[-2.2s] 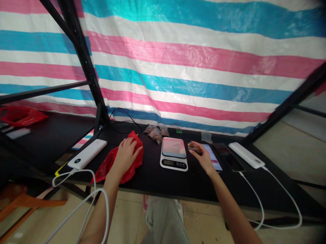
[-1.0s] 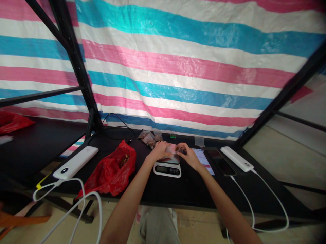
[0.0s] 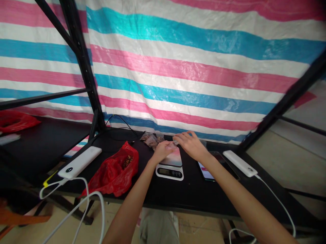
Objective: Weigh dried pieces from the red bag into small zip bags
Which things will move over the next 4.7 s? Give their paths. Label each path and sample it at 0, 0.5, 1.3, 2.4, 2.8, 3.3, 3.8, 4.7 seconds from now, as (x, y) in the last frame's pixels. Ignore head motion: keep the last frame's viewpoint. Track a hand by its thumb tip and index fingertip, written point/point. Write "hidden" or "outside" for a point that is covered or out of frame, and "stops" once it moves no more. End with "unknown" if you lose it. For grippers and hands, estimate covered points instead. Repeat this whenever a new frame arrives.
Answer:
red plastic bag: (115, 173) (115, 173) (124, 173) (125, 172) (127, 176) (123, 174) (121, 173) (116, 171)
small clear plastic cup: (175, 142) (155, 146) (139, 161) (137, 170) (137, 168) (138, 165) (155, 161) (186, 153)
small clear zip bag: (170, 149) (164, 155) (164, 155) (164, 155) (164, 155) (164, 155) (164, 155) (172, 154)
left hand: (177, 149)/(175, 144) (138, 167)/(140, 162) (107, 173)/(107, 163) (118, 151)/(120, 152) (125, 158)/(126, 161) (126, 154)/(130, 153) (123, 151)/(127, 151) (175, 162)/(174, 147)
right hand: (181, 142)/(174, 139) (156, 150)/(152, 138) (144, 163)/(138, 161) (139, 174)/(137, 168) (142, 167)/(141, 169) (141, 169)/(139, 163) unknown

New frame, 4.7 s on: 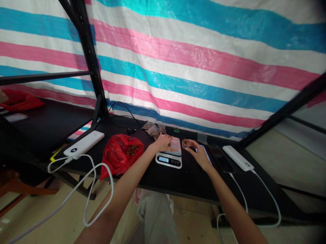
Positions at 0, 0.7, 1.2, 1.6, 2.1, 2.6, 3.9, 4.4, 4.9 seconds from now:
small clear plastic cup: (186, 144) (186, 139) (180, 134) (176, 133) (181, 136) (190, 152) hidden (188, 153) (189, 153)
small clear zip bag: (172, 144) (174, 141) (172, 140) (170, 139) (161, 131) (159, 132) (165, 139) (168, 138) (168, 143)
left hand: (175, 151)/(175, 138) (177, 145)/(177, 137) (177, 142)/(177, 135) (175, 140)/(174, 133) (165, 133)/(165, 128) (163, 133)/(163, 128) (167, 141)/(166, 134) (172, 140)/(171, 133) (142, 135)/(144, 125)
right hand: (186, 147)/(186, 141) (186, 143)/(185, 136) (182, 135)/(178, 131) (181, 133)/(176, 130) (179, 138)/(182, 133) (191, 155)/(190, 148) (176, 133)/(173, 131) (190, 146)/(190, 140) (188, 153)/(186, 148)

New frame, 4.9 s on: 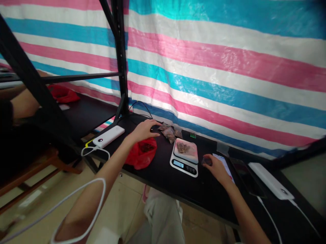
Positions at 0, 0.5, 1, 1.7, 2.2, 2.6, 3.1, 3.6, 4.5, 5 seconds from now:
red plastic bag: (142, 152) (132, 152) (134, 154) (140, 156) (141, 157) (141, 155) (141, 155) (139, 152) stops
small clear plastic cup: (206, 161) (152, 144) (152, 153) (152, 149) (151, 150) (152, 149) (152, 148) (167, 144) (203, 158) (203, 161)
left hand: (159, 135)/(162, 126) (136, 147)/(148, 138) (145, 138)/(144, 140) (145, 143)/(142, 144) (144, 139)/(146, 142) (146, 138)/(146, 140) (145, 135)/(145, 139) (141, 136)/(150, 132) (150, 150)/(152, 149) (150, 148)/(150, 147)
right hand: (204, 161)/(203, 156) (151, 148)/(150, 139) (152, 158)/(150, 149) (154, 151)/(152, 150) (152, 155)/(151, 148) (151, 153)/(151, 146) (150, 152)/(151, 145) (166, 149)/(167, 140) (201, 163)/(203, 154) (201, 165)/(203, 157)

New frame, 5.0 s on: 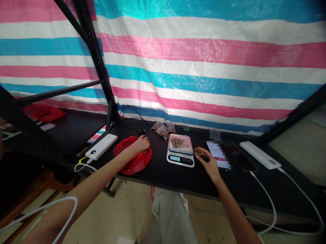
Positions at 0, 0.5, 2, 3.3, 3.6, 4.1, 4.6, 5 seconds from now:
red plastic bag: (133, 157) (136, 159) (139, 161) (132, 144) stops
small clear plastic cup: (198, 152) (198, 153) (199, 154) (198, 154) (197, 153) (202, 141) (193, 131) (187, 130)
small clear zip bag: (178, 142) (178, 142) (178, 142) (182, 141) (184, 141) (184, 138) (182, 139) (181, 140)
left hand: (147, 149)/(146, 148) (149, 146)/(149, 146) (145, 148)/(146, 146) (186, 145)/(183, 131) (190, 147)/(189, 136) (191, 140)/(191, 133) (187, 137)/(189, 131) (187, 138)/(188, 135)
right hand: (196, 156)/(198, 148) (196, 157)/(198, 149) (153, 153)/(151, 148) (198, 156)/(200, 151) (197, 156)/(198, 149) (200, 146)/(202, 138) (194, 134)/(188, 127) (191, 132)/(184, 131)

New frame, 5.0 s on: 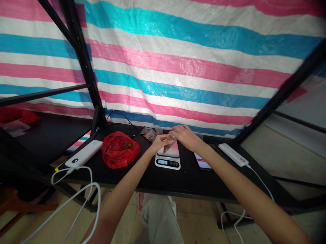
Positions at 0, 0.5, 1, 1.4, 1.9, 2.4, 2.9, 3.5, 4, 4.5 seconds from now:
small clear plastic cup: (173, 134) (184, 146) (184, 150) stops
small clear zip bag: (168, 144) (169, 144) (165, 147) (165, 147) (165, 147) (165, 148) (154, 138) (152, 139) (153, 140) (155, 142)
left hand: (173, 142)/(174, 139) (173, 147)/(173, 140) (151, 137)/(152, 138) (153, 139)/(153, 139) (152, 140)/(154, 140) (152, 138)/(154, 137) (153, 135)/(154, 134) (149, 133)/(150, 135) (149, 134)/(150, 136) (153, 136)/(153, 136)
right hand: (176, 136)/(170, 135) (183, 147)/(185, 142) (185, 154)/(186, 145) (190, 156)/(185, 148) (189, 156)/(183, 151) (171, 147)/(172, 148) (157, 134)/(154, 134) (157, 135)/(157, 133) (157, 136)/(159, 133) (157, 137)/(156, 137)

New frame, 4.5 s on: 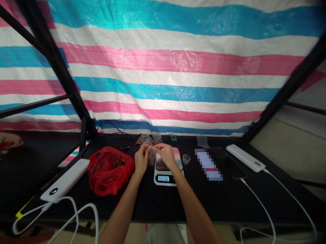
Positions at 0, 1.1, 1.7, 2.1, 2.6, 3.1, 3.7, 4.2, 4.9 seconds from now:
small clear zip bag: (152, 155) (152, 155) (151, 154) (151, 155) (149, 153) (151, 145) (151, 145) hidden hidden
small clear zip bag: (202, 142) (202, 142) (202, 142) (202, 142) (202, 142) (202, 142) (201, 140) (149, 145) (144, 147)
left hand: (149, 148)/(150, 147) (149, 147)/(149, 147) (150, 147)/(150, 146) (149, 148)/(150, 148) (142, 147)/(147, 149) (140, 148)/(138, 150) (141, 150)/(143, 151) (151, 154)/(153, 153) (151, 152)/(152, 151)
right hand: (154, 148)/(153, 148) (154, 147)/(153, 147) (153, 147)/(152, 148) (153, 146)/(152, 149) (154, 146)/(153, 148) (171, 129)/(173, 129) (202, 145)/(201, 146) (154, 143)/(152, 145) (152, 150)/(150, 146)

